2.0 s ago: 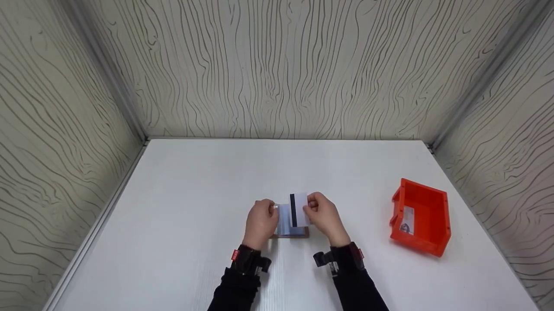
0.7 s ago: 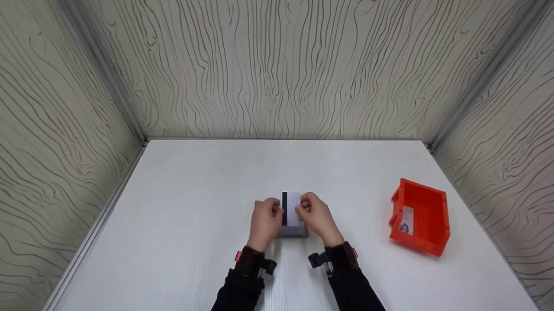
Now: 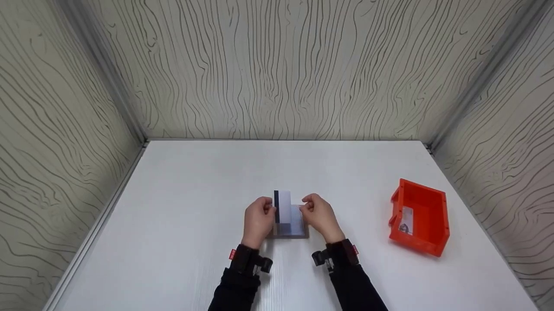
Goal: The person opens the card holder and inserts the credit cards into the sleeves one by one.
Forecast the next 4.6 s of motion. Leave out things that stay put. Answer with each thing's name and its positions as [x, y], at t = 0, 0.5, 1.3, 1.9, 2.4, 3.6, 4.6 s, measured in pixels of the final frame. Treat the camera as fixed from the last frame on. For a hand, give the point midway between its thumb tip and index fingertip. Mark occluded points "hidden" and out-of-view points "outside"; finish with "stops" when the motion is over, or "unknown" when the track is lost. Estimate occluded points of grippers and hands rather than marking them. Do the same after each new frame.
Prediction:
silver credit card with black stripe: [282, 206] [276, 211] [273, 216] [273, 218] [276, 219] [286, 220] [287, 220]
left hand: [281, 212] [275, 216] [272, 220] [272, 223] [273, 225] [283, 227] [284, 228]
right hand: [309, 212] [310, 218] [310, 225] stops

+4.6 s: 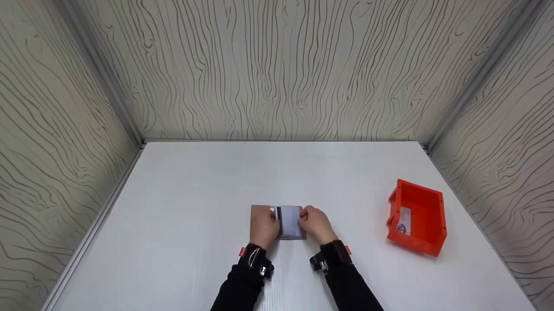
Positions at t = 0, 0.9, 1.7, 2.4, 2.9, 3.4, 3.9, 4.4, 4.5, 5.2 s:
left hand: [282, 229] [271, 219] [258, 219] [261, 224] stops
right hand: [308, 227] [308, 226] [309, 226] [309, 226] [309, 226] [308, 225] [306, 219] stops

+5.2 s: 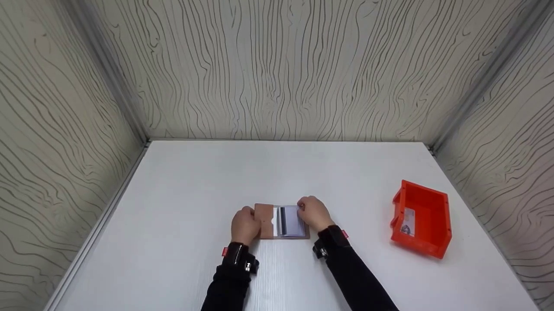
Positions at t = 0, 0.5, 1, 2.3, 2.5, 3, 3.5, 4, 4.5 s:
silver credit card with black stripe: [289, 221] [289, 221] [288, 220] [280, 218] [278, 218] [273, 218] stops
right hand: [306, 216] [305, 215] [303, 211] [286, 213] [284, 214] [280, 219] [281, 220] [289, 217] [312, 209]

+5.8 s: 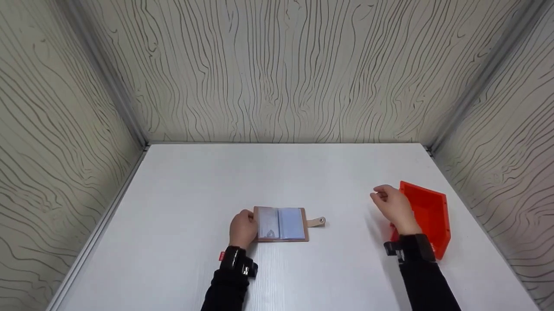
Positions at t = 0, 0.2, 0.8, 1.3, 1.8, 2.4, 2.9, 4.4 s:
right hand: [379, 200] [388, 199] [414, 206] [420, 216] [417, 224] [415, 226] [415, 221] unknown

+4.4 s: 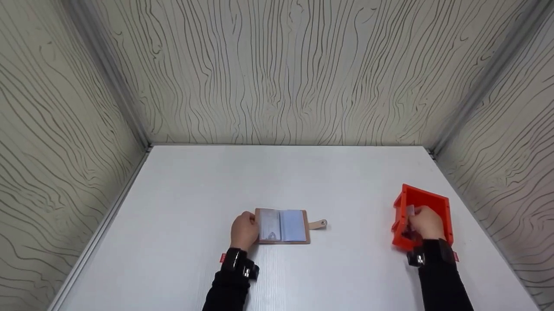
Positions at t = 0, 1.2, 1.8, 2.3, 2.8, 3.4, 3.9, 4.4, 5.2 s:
silver credit card: hidden [415, 203] [398, 197] [364, 195] [337, 201] [310, 210] [297, 217] [289, 221] [286, 223]

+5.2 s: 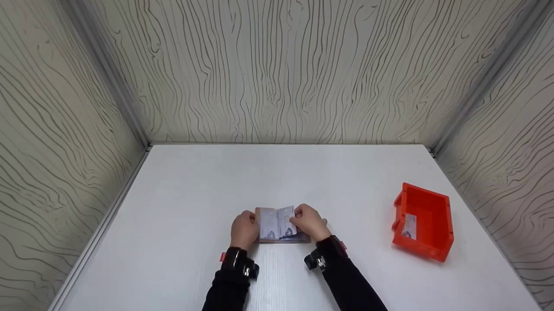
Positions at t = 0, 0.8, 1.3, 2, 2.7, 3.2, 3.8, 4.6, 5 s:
silver credit card: [287, 222] [285, 222] [284, 223] [280, 223] [276, 224] [274, 224] stops
right hand: [300, 225] [299, 227] [299, 227] [294, 227] [292, 227] [290, 227] [287, 227] stops

